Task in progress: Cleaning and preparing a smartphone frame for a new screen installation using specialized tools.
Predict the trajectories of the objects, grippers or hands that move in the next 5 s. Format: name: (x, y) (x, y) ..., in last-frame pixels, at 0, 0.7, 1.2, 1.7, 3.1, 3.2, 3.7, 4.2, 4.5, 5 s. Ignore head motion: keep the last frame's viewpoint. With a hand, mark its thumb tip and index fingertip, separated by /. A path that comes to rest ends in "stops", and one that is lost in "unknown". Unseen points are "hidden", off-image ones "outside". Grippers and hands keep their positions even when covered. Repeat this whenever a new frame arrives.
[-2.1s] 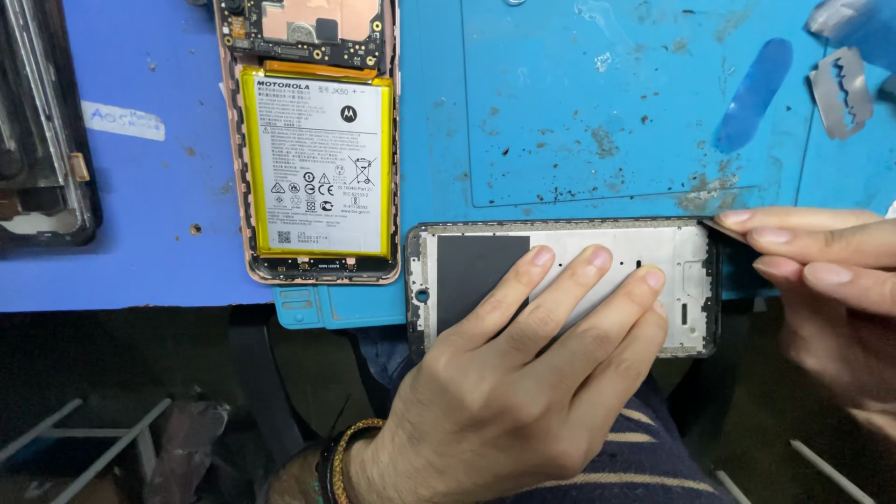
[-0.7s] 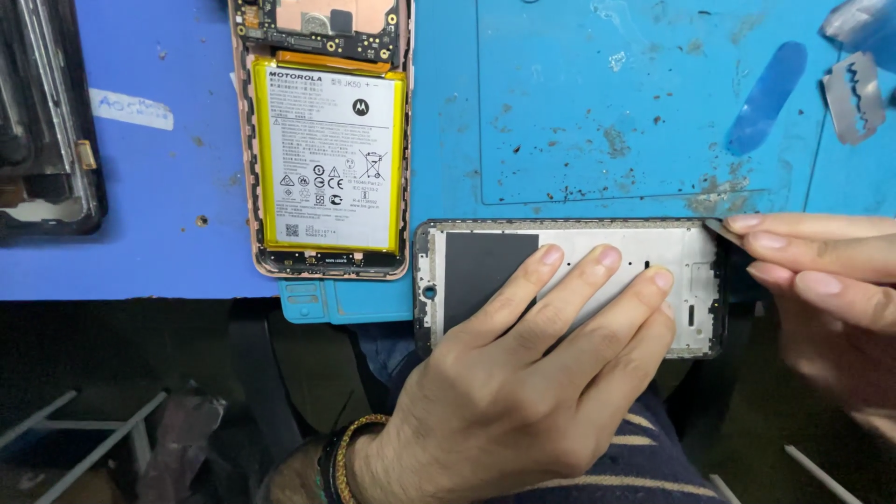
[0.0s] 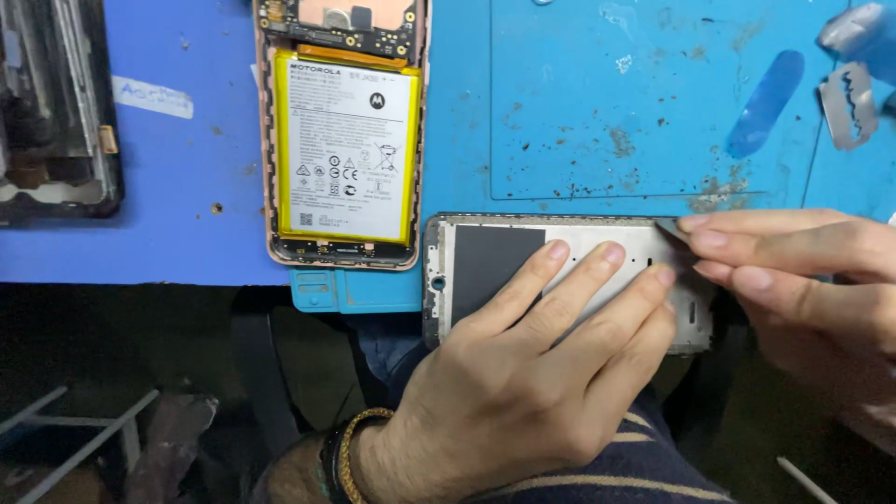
smartphone mid-frame with grey plate: (571, 284) (578, 287) (571, 276) (750, 449) (691, 350) (697, 354) (692, 358) (752, 399) (743, 375) (799, 326)
metal spatula pry tool: (693, 245) (709, 241) (704, 274) outside hidden hidden hidden hidden hidden hidden
left hand: (636, 348)/(654, 300) (650, 363)/(656, 310) (660, 368)/(675, 300) outside unknown
right hand: (723, 264)/(759, 280) (724, 263)/(711, 242) (668, 260)/(682, 236) outside outside outside unknown

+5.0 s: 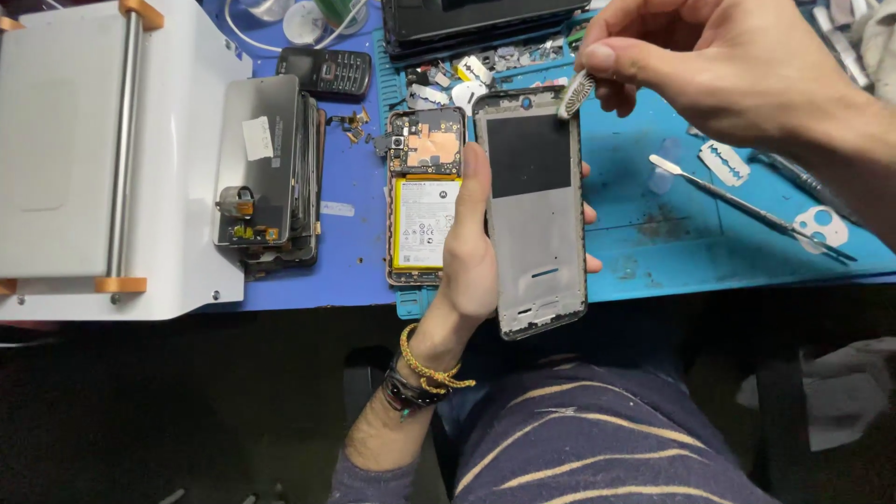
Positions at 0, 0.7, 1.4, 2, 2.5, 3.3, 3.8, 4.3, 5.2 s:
smartphone mid-frame with grey plate: (533, 211) (503, 187) (538, 204) (529, 214) (530, 198) (465, 151) (472, 155) (464, 156) (458, 168)
white toothbrush with yellow-green bristles: (582, 87) (612, 216) (597, 149) (577, 264) (578, 294) (612, 169) (560, 261) (559, 262) (634, 95)
left hand: (458, 154)/(568, 149) (420, 146)/(530, 127) (471, 141)/(574, 155) (469, 141)/(574, 169) (466, 127)/(573, 156) (377, 158)/(486, 103) (372, 166)/(481, 117) (368, 172)/(473, 119) (365, 186)/(472, 116)
right hand: (596, 67)/(590, 75) (620, 217)/(612, 210) (595, 212)/(589, 200) (580, 221)/(570, 208) (589, 227)/(585, 216) (610, 184)/(599, 196) (594, 220)/(580, 222) (602, 210)/(589, 209) (631, 126)/(635, 128)

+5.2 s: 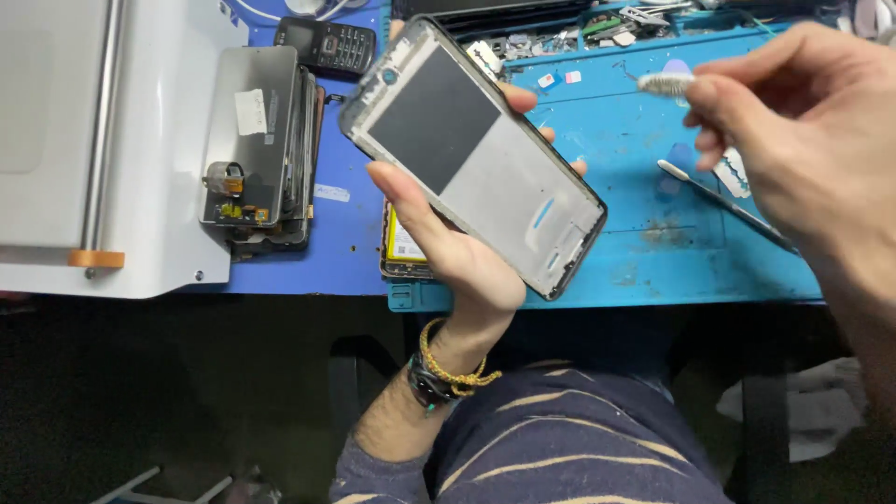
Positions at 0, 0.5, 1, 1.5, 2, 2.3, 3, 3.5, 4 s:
smartphone mid-frame with grey plate: (475, 158) (490, 167) (587, 174) (597, 222) (596, 225) (606, 223) (599, 231) (597, 234) (604, 229)
white toothbrush with yellow-green bristles: (678, 87) (723, 70) (568, 316) (556, 328) (544, 340) (551, 294) (566, 186) (578, 108) (587, 108)
left hand: (369, 172)/(495, 100) (384, 176)/(505, 100) (496, 117)/(614, 152) (534, 127)/(649, 174) (538, 151)/(627, 180) (543, 146)/(643, 205) (549, 143)/(640, 175) (537, 149)/(633, 168) (549, 138)/(654, 159)
right hand: (671, 122)/(674, 124) (731, 75)/(736, 85) (593, 300)/(576, 286) (591, 264)/(572, 255) (583, 285)/(551, 269) (603, 178)/(577, 162) (607, 128)/(587, 114) (598, 147)/(576, 135) (617, 127)/(596, 111)

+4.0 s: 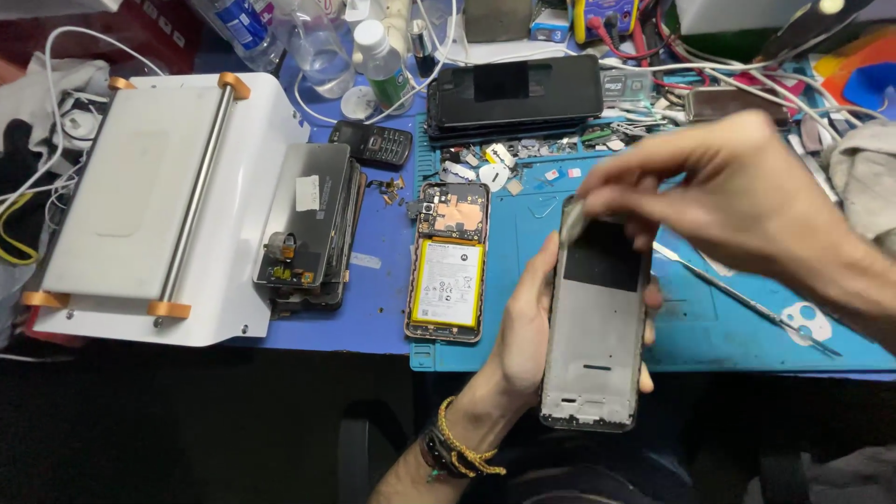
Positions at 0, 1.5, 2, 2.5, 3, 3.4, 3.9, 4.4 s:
smartphone mid-frame with grey plate: (598, 314) (492, 256) (489, 261) (492, 264) (502, 274) (500, 279) (517, 283) (536, 283)
white toothbrush with yellow-green bristles: (577, 217) (634, 268) (667, 246) (664, 224) (607, 268) (633, 186) (630, 190) (612, 209)
left hand: (548, 238)/(635, 256) (415, 251)/(474, 170) (403, 278)/(493, 216) (406, 280)/(486, 206) (417, 285)/(483, 211) (418, 284)/(492, 202) (441, 291)/(507, 214) (462, 293)/(523, 217)
right hand: (602, 232)/(584, 220) (645, 277)/(633, 269) (664, 263)/(657, 258) (662, 253)/(660, 243) (616, 276)/(609, 269) (636, 220)/(629, 213) (627, 212)/(628, 211) (609, 227)/(610, 223)

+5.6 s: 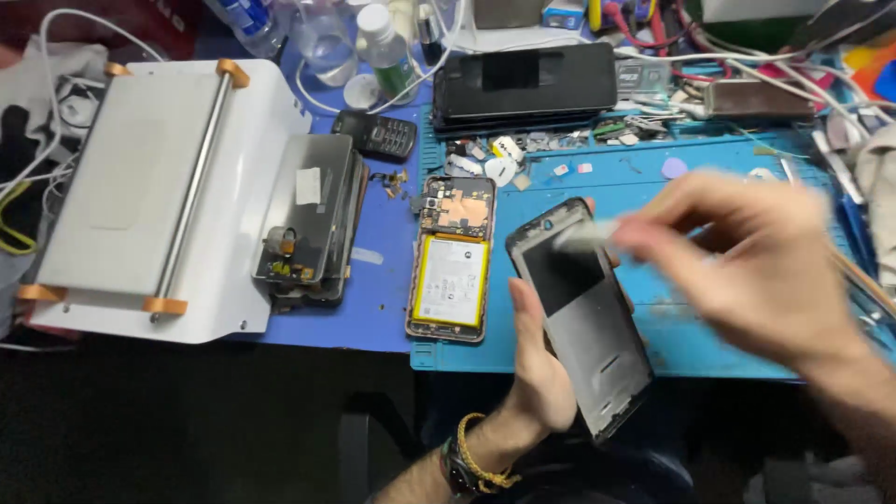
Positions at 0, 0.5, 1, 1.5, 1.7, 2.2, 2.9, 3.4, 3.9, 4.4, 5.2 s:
smartphone mid-frame with grey plate: (581, 316) (567, 345) (581, 407) (578, 402) (577, 401) (586, 410) stops
white toothbrush with yellow-green bristles: (595, 235) (672, 219) (703, 324) (660, 323) (646, 330) (611, 324) (589, 320) (620, 325) (574, 319) (551, 318) (578, 322)
left hand: (495, 280)/(590, 249) (472, 277)/(574, 226) (518, 328)/(627, 362) (523, 333)/(620, 372) (524, 333)/(618, 371) (533, 353)/(619, 389) (535, 355)/(620, 382) (537, 358)/(620, 393) (532, 352)/(616, 383) (534, 355)/(623, 402) (533, 352)/(623, 383)
right hand: (618, 244)/(622, 233) (703, 220)/(703, 214) (720, 326)/(722, 312) (679, 333)/(672, 318) (662, 338)/(654, 319) (634, 332)/(609, 314) (607, 329)/(588, 311) (630, 328)/(608, 313) (588, 328)/(568, 307) (572, 329)/(553, 309) (598, 328)/(583, 312)

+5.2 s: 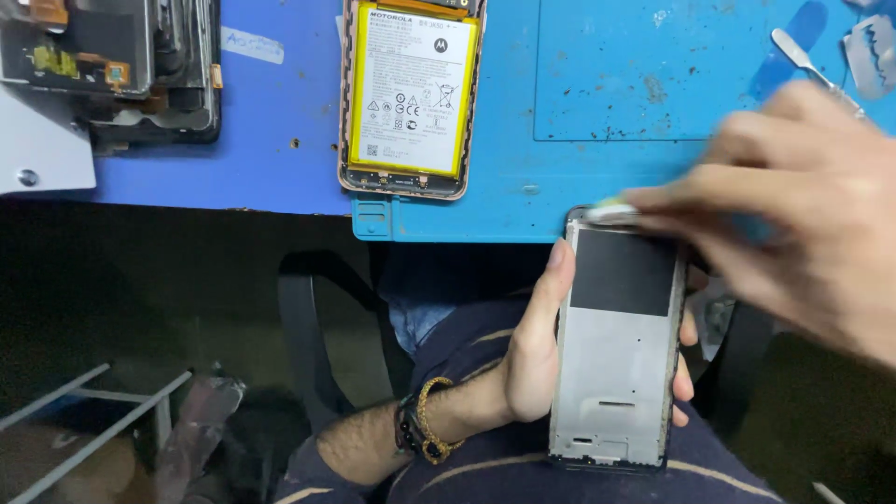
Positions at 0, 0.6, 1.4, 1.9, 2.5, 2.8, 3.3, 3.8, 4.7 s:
white toothbrush with yellow-green bristles: (624, 214) (579, 215) (681, 215) (682, 223) (697, 222) (694, 219) (678, 222) (604, 219) (609, 221)
left hand: (545, 248)/(669, 302) (546, 247)/(670, 329) (545, 248)/(668, 303) (546, 253)/(665, 312) (546, 256)/(662, 314) (550, 256)/(670, 305) (547, 248)/(664, 308) stops
right hand: (654, 225)/(637, 202) (639, 237)/(613, 204) (713, 225)/(693, 194) (680, 233)/(657, 205) (706, 229)/(673, 205) (699, 224)/(675, 204) (681, 235)/(657, 206) (664, 236)/(638, 205) (665, 238)/(647, 214)

